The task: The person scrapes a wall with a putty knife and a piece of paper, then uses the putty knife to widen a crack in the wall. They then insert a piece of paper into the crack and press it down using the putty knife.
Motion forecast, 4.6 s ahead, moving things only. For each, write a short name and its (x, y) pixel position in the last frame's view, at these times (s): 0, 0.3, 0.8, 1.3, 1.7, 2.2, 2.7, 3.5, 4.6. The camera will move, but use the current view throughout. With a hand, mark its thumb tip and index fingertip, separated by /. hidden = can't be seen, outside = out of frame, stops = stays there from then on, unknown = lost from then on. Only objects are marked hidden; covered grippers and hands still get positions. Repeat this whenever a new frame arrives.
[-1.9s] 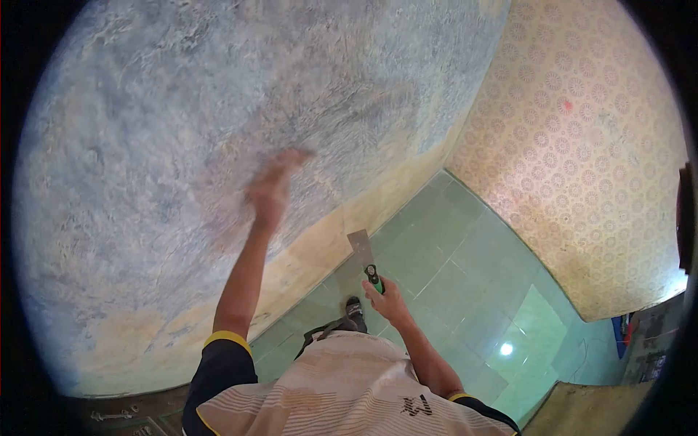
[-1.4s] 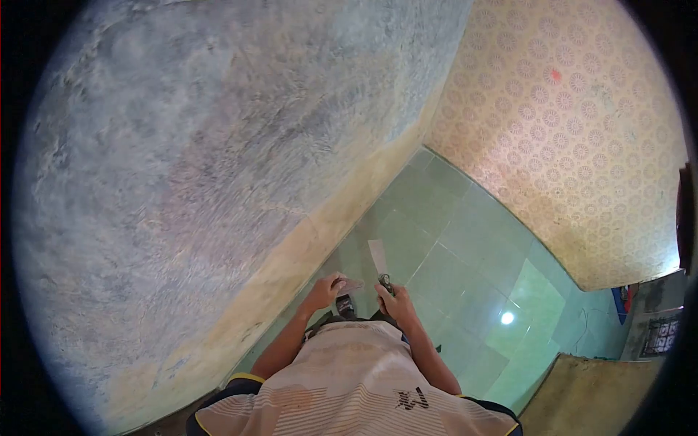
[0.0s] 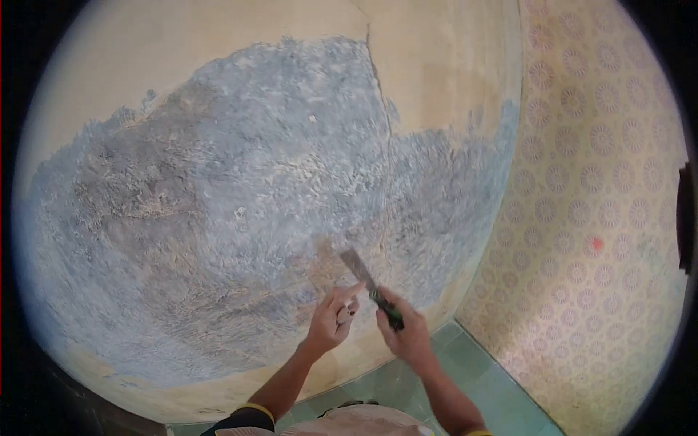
putty knife with green-black handle: (372, 289) (331, 165) (306, 68) (305, 59) (300, 44) (299, 47) (296, 59) (299, 69) (296, 69)
folded piece of sandpaper: (344, 314) (318, 227) (303, 106) (302, 88) (296, 71) (299, 69) (295, 80) (299, 89) (293, 90)
left hand: (351, 306)/(359, 285) (315, 202)/(325, 160) (295, 107)/(306, 53) (292, 81)/(303, 44) (284, 66)/(297, 37) (288, 66)/(300, 41) (283, 73)/(295, 42) (284, 83)/(296, 53) (282, 78)/(294, 48)
right hand: (379, 314)/(385, 288) (352, 199)/(347, 155) (323, 106)/(314, 60) (319, 87)/(314, 50) (310, 62)/(308, 38) (309, 64)/(309, 39) (311, 77)/(308, 50) (314, 89)/(309, 58) (308, 87)/(303, 58)

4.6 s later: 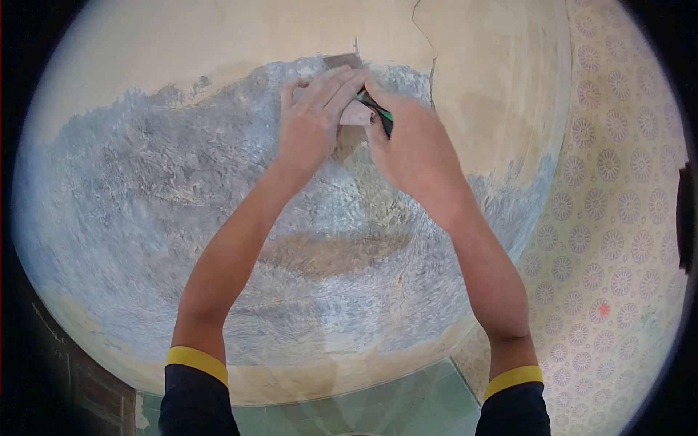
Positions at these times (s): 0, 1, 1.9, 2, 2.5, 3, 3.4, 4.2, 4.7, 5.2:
putty knife with green-black handle: (363, 95) (369, 105) (363, 90) (363, 80) (361, 79) (360, 93) (356, 69) (359, 76) (362, 93) (365, 100)
folded piece of sandpaper: (354, 114) (362, 125) (355, 108) (359, 99) (356, 96) (351, 111) (350, 85) (355, 90) (356, 109) (358, 116)
left hand: (345, 99)/(363, 71) (349, 113)/(368, 86) (341, 95)/(365, 64) (344, 94)/(368, 63) (339, 90)/(365, 62) (341, 98)/(358, 69) (333, 84)/(362, 53) (341, 88)/(362, 62) (342, 98)/(361, 72) (341, 101)/(368, 74)
right hand: (373, 118)/(372, 85) (380, 131)/(379, 97) (373, 114)/(372, 87) (378, 107)/(376, 81) (374, 108)/(375, 82) (369, 116)/(368, 90) (365, 95)/(365, 73) (371, 100)/(372, 82) (373, 121)/(371, 92) (374, 126)/(376, 106)

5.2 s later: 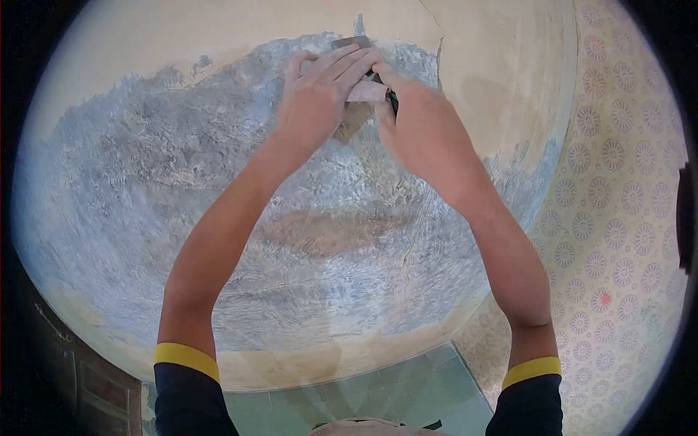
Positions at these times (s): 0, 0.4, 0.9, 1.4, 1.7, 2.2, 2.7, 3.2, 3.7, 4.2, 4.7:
putty knife with green-black handle: (373, 75) (386, 64) (386, 64) (401, 100) (400, 112) (400, 98) (406, 121) (408, 146) (407, 121) (402, 126) (399, 130)
folded piece of sandpaper: (365, 93) (377, 81) (375, 80) (389, 116) (389, 130) (391, 114) (392, 135) (401, 164) (399, 138) (395, 144) (390, 148)
left hand: (347, 78)/(376, 50) (361, 72)/(385, 47) (361, 71)/(388, 45) (373, 97)/(398, 75) (376, 113)/(401, 88) (374, 105)/(400, 78) (378, 117)/(402, 92) (386, 144)/(410, 114) (378, 125)/(408, 96) (377, 131)/(403, 101) (373, 134)/(397, 102)
right hand: (383, 102)/(385, 82) (401, 90)/(395, 62) (394, 94)/(392, 67) (414, 117)/(410, 100) (411, 138)/(412, 111) (407, 124)/(408, 98) (413, 146)/(414, 113) (416, 175)/(417, 140) (411, 151)/(413, 115) (407, 157)/(407, 121) (404, 161)/(404, 121)

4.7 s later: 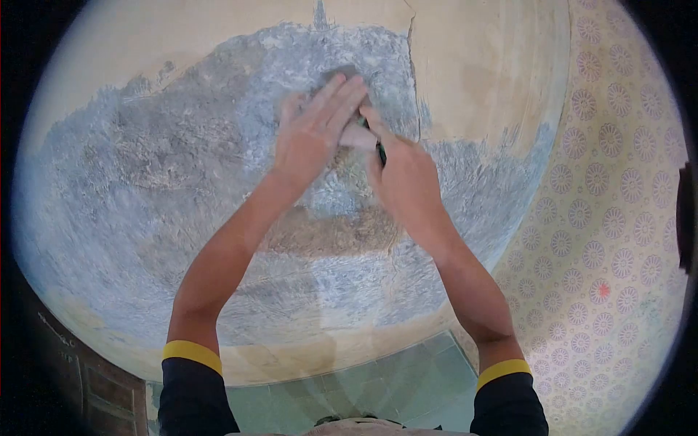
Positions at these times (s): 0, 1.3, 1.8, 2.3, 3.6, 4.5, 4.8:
putty knife with green-black handle: (362, 117) (378, 395) (354, 392) (384, 388) (271, 351) (260, 257) (265, 253)
folded piece of sandpaper: (357, 136) (330, 404) (336, 406) (358, 399) (225, 375) (247, 259) (250, 259)
left hand: (339, 122)/(361, 87) (341, 404)/(345, 409) (345, 402)/(358, 409) (372, 403)/(377, 403) (230, 368)/(244, 368) (245, 253)/(255, 231) (263, 265)/(260, 231)
right hand: (369, 150)/(367, 107) (377, 400)/(380, 409) (349, 409)/(354, 409) (376, 408)/(383, 405) (273, 364)/(278, 347) (265, 276)/(270, 250) (269, 270)/(273, 243)

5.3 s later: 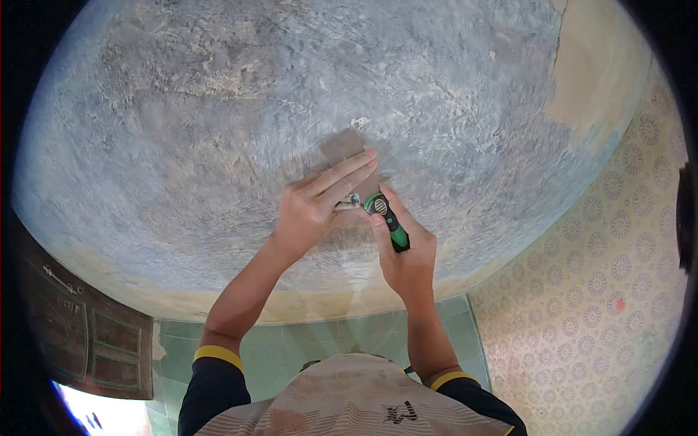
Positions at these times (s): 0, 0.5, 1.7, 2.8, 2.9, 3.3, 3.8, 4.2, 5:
putty knife with green-black handle: (373, 196) (370, 191) (371, 198) (374, 200) (376, 202) (373, 199) (375, 196) (383, 197) (514, 100)
folded piece of sandpaper: (348, 203) (346, 204) (342, 207) (340, 210) (343, 216) (344, 208) (344, 201) (353, 202) (492, 86)
left hand: (368, 217)/(372, 166) (367, 216)/(373, 168) (366, 219)/(369, 173) (368, 217)/(362, 168) (372, 224)/(363, 174) (366, 213)/(362, 166) (370, 217)/(370, 166) (379, 218)/(381, 167) (502, 110)/(513, 62)
right hand: (375, 219)/(387, 188) (373, 217)/(386, 182) (380, 233)/(392, 198) (387, 236)/(392, 205) (390, 239)/(395, 207) (382, 232)/(388, 201) (387, 234)/(390, 203) (400, 228)/(397, 200) (524, 139)/(515, 115)

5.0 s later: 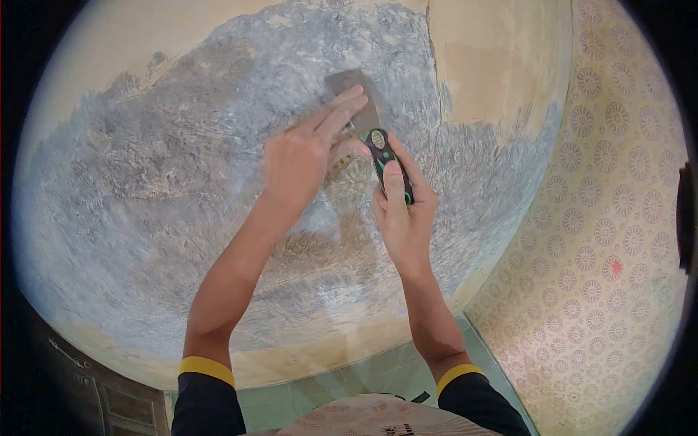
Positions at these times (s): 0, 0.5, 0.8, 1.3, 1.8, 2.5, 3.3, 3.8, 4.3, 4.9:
putty knife with green-black handle: (374, 132) (381, 124) (358, 60) (348, 42) (348, 27) (350, 25) (342, 39) (345, 42) (347, 41) (363, 19)
folded piece of sandpaper: (346, 130) (353, 127) (324, 62) (317, 53) (313, 40) (310, 35) (303, 49) (308, 55) (314, 56) (311, 35)
left hand: (365, 146)/(359, 97) (366, 133)/(366, 91) (332, 67)/(326, 27) (321, 61)/(326, 15) (306, 45)/(327, 1) (298, 47)/(330, 1) (304, 52)/(334, 11) (310, 53)/(332, 15) (326, 59)/(338, 14) (325, 38)/outside
right hand: (390, 165)/(385, 143) (400, 155)/(390, 135) (384, 88)/(369, 71) (373, 62)/(358, 42) (371, 47)/(342, 32) (376, 41)/(344, 28) (365, 57)/(334, 48) (373, 58)/(346, 61) (374, 54)/(352, 57) (390, 34)/(370, 42)

